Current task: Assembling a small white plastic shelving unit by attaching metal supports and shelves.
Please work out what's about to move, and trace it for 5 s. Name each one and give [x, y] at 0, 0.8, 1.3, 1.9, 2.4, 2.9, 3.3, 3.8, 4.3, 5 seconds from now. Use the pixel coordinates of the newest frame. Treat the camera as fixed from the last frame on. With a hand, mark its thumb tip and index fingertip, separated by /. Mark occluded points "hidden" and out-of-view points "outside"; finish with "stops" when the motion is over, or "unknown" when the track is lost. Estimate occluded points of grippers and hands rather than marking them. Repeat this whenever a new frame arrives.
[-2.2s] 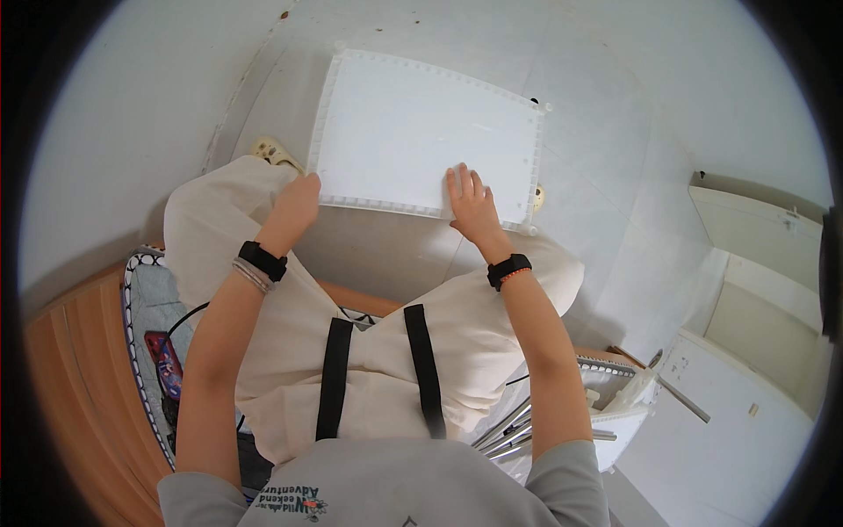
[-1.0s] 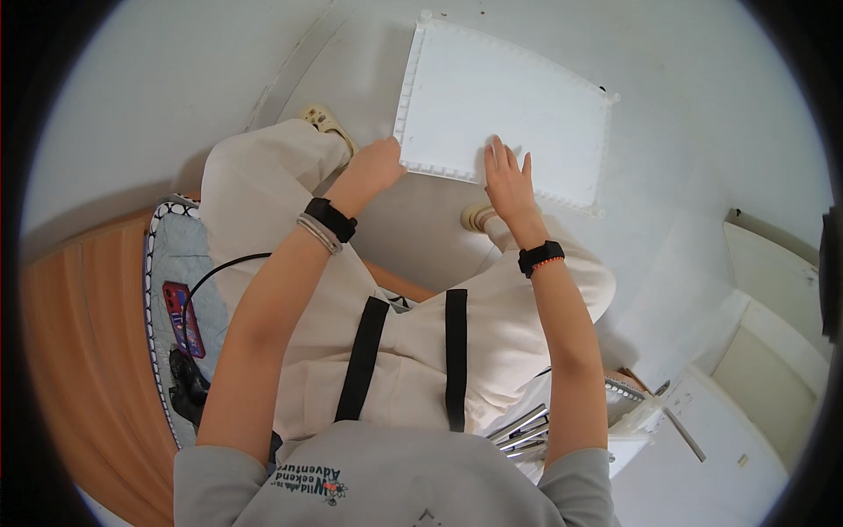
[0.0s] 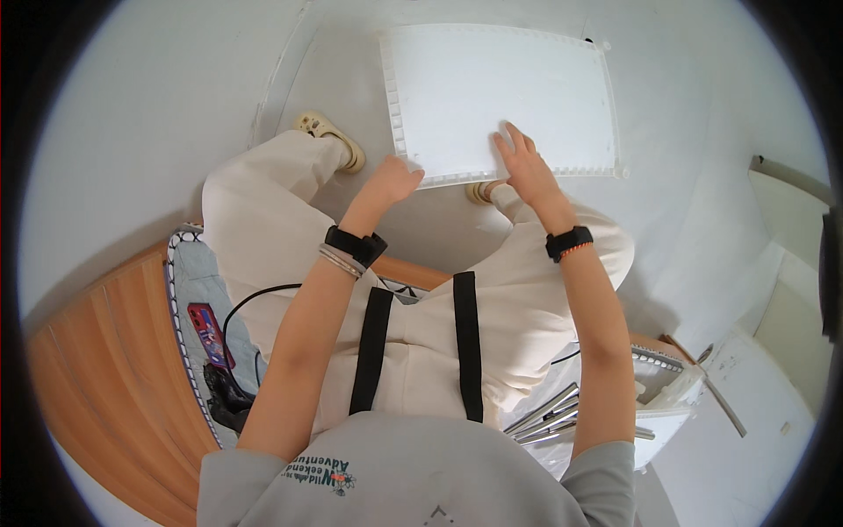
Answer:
white plastic shelf panel: [502, 103] [477, 95] [471, 100] [475, 98] [491, 104] [480, 110] [487, 112] [477, 107] [494, 118] [501, 121]
white shelf with metal legs: hidden [394, 115] [429, 118] [419, 125] [432, 124] [423, 125] [422, 128] [414, 132] [418, 130] [424, 128]
metal support tube: hidden [393, 170] [435, 184] [425, 191] [438, 188] [428, 192] [429, 196] [424, 196] [428, 200] [431, 197]
left hand: [420, 170]/[392, 168] [398, 162]/[385, 166] [451, 205]/[453, 201] [446, 196]/[448, 195] [457, 196]/[460, 199] [450, 198]/[452, 203] [451, 193]/[461, 198] [450, 209]/[452, 206] [455, 209]/[456, 206] [454, 196]/[461, 203]
right hand: [509, 173]/[493, 136] [400, 177]/[410, 169] [413, 196]/[426, 188] [415, 212]/[430, 200] [432, 209]/[443, 201] [423, 222]/[434, 213] [434, 223]/[445, 216] [431, 203]/[443, 199] [435, 217]/[445, 215] [439, 224]/[449, 221]

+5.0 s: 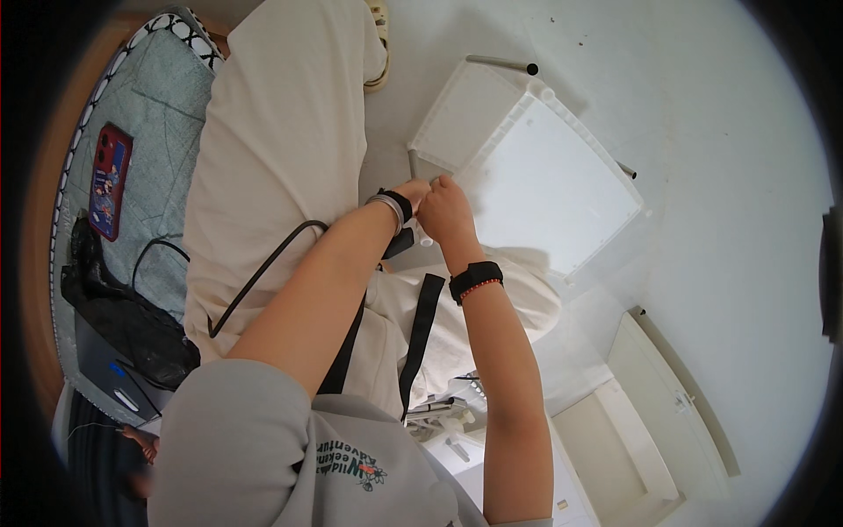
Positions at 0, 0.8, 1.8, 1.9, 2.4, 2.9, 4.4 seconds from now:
white plastic shelf panel: [547, 188] [549, 169] [541, 164] [547, 165] [546, 181] [548, 187] [552, 172]
left hand: [438, 188]/[436, 196] [436, 184]/[440, 187] [431, 171]/[433, 183] [428, 175]/[434, 185] [435, 187]/[437, 190] [434, 184]/[436, 188] [471, 180]/[458, 150]
right hand: [425, 212]/[435, 216] [469, 227]/[472, 232] [505, 219]/[484, 194] [506, 213]/[485, 192] [503, 217]/[487, 196] [512, 219]/[493, 200] [478, 216]/[473, 217]

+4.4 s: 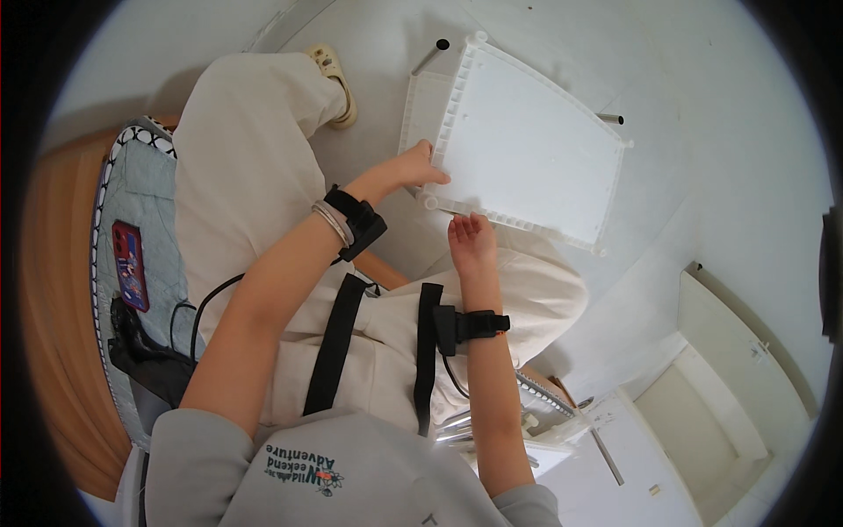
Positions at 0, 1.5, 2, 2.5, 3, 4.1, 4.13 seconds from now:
white plastic shelf panel: [529, 145] [514, 134] [531, 140] [605, 141] [638, 200] [593, 183] [591, 180]
white shelf with metal legs: [425, 112] [425, 118] [428, 123] [469, 109] [511, 111] [463, 91] [462, 89]
metal support tube: [412, 188] [410, 189] [416, 187] [463, 152] [521, 190] [501, 206] [501, 205]
left hand: [448, 180]/[432, 156] [424, 201]/[425, 199] [444, 195]/[444, 201] [503, 153]/[503, 167] [453, 163]/[465, 142] [417, 173]/[424, 163] [415, 173]/[423, 163]
right hand: [473, 214]/[469, 216] [415, 194]/[423, 190] [436, 192]/[438, 187] [531, 192]/[541, 174] [573, 235]/[588, 229] [560, 241]/[579, 226] [559, 241]/[581, 224]

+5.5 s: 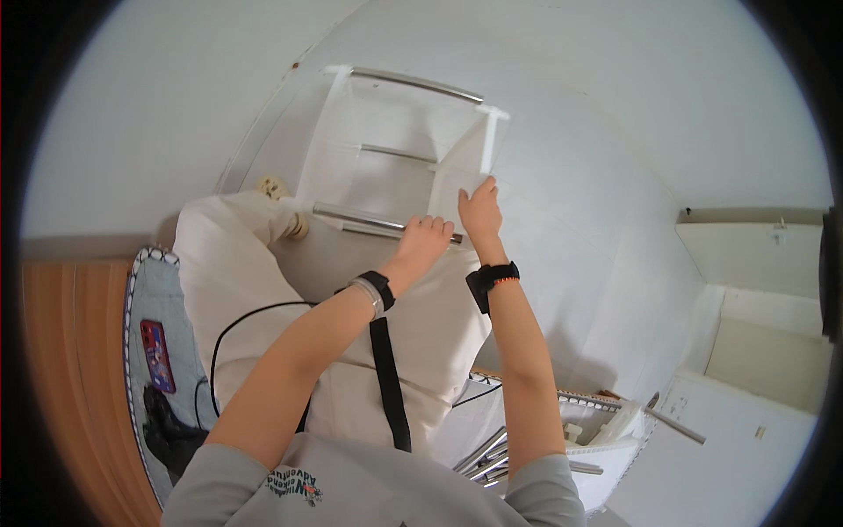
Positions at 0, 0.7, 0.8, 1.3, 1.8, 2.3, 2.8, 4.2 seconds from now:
white shelf with metal legs: [329, 152] [332, 164] [329, 166] [330, 170] [333, 176] [321, 193] [315, 205] [312, 198]
metal support tube: [389, 225] [392, 228] [394, 230] [393, 230] [397, 236] [401, 244] [404, 247] [414, 243]
left hand: [435, 241]/[438, 233] [452, 240]/[450, 239] [453, 242]/[451, 241] [452, 244]/[451, 247] [461, 245]/[455, 244] [468, 244]/[457, 243] [466, 242]/[461, 240] [335, 267]/[327, 241]
right hand: [463, 195]/[484, 182] [480, 197]/[492, 188] [481, 197]/[492, 188] [479, 193]/[490, 185] [478, 191]/[490, 181] [474, 184]/[484, 175] [472, 186]/[481, 176] [444, 220]/[440, 225]

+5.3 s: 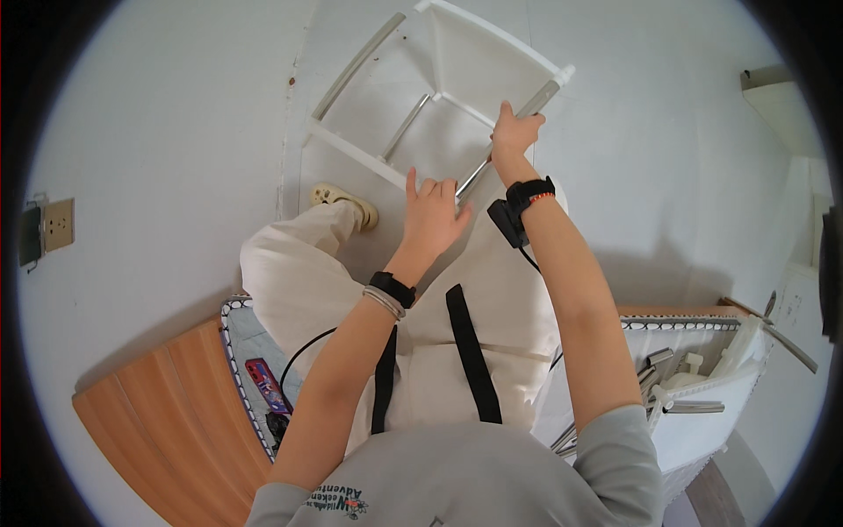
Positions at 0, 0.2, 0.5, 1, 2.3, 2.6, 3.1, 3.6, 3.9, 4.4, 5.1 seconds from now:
white plastic shelf panel: [490, 66] [488, 67] [489, 70] [483, 75] [480, 70] [475, 78] [473, 78] outside [183, 71] [207, 140] [161, 158]
white shelf with metal legs: [375, 161] [371, 160] [370, 161] [367, 166] [318, 147] [305, 140] [296, 137] stops
metal support tube: [507, 136] [502, 137] [503, 135] [498, 138] [522, 149] [534, 153] [535, 131] [640, 139] [488, 118] [348, 184] [370, 190]
left hand: [466, 203]/[451, 191] [465, 195]/[450, 191] [461, 194]/[451, 190] [450, 204]/[445, 193] [355, 184]/[345, 160] [339, 185]/[330, 159] [305, 236]/[304, 226] [314, 196]/[262, 131] [303, 231]/[239, 176] [316, 254]/[275, 212] [163, 210]/[147, 176]
right hand: [504, 105]/[525, 113] [505, 105]/[523, 112] [509, 111]/[523, 112] [500, 111]/[511, 112] [520, 123]/[527, 122] [528, 120]/[529, 133] [518, 112]/[530, 126] [589, 106]/[637, 136] [415, 92]/[487, 125] [319, 172]/[326, 183] [341, 209]/[341, 195]

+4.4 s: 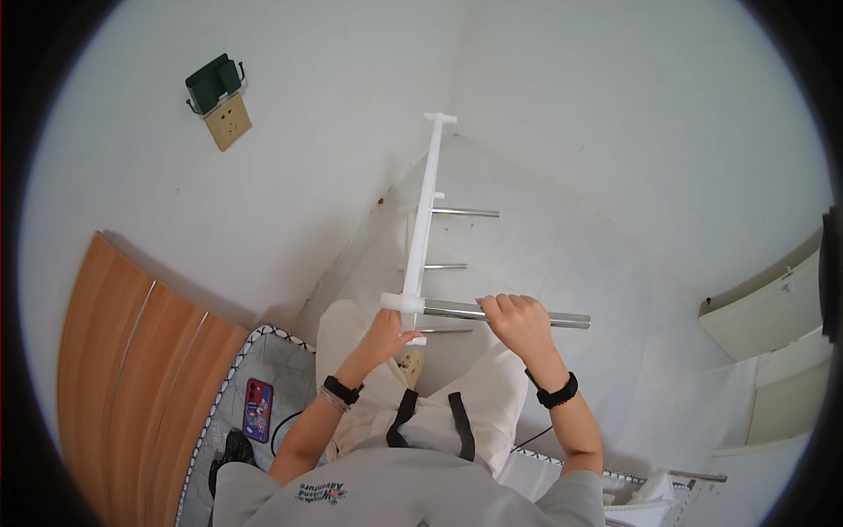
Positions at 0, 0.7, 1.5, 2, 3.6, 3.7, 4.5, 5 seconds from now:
white plastic shelf panel: [421, 237] [432, 235] [423, 232] [431, 231] [413, 246] stops
left hand: [418, 338]/[404, 299] [433, 264]/[427, 238] [430, 264]/[433, 249] [443, 291]/[442, 259] [418, 307]/[415, 290] stops
right hand: [495, 304]/[501, 310] [488, 322]/[496, 317] [430, 318]/[443, 312] [433, 324]/[439, 315] [446, 310]/[454, 307] [446, 309]/[454, 306] [447, 317]/[463, 313] [453, 305]/[459, 295]

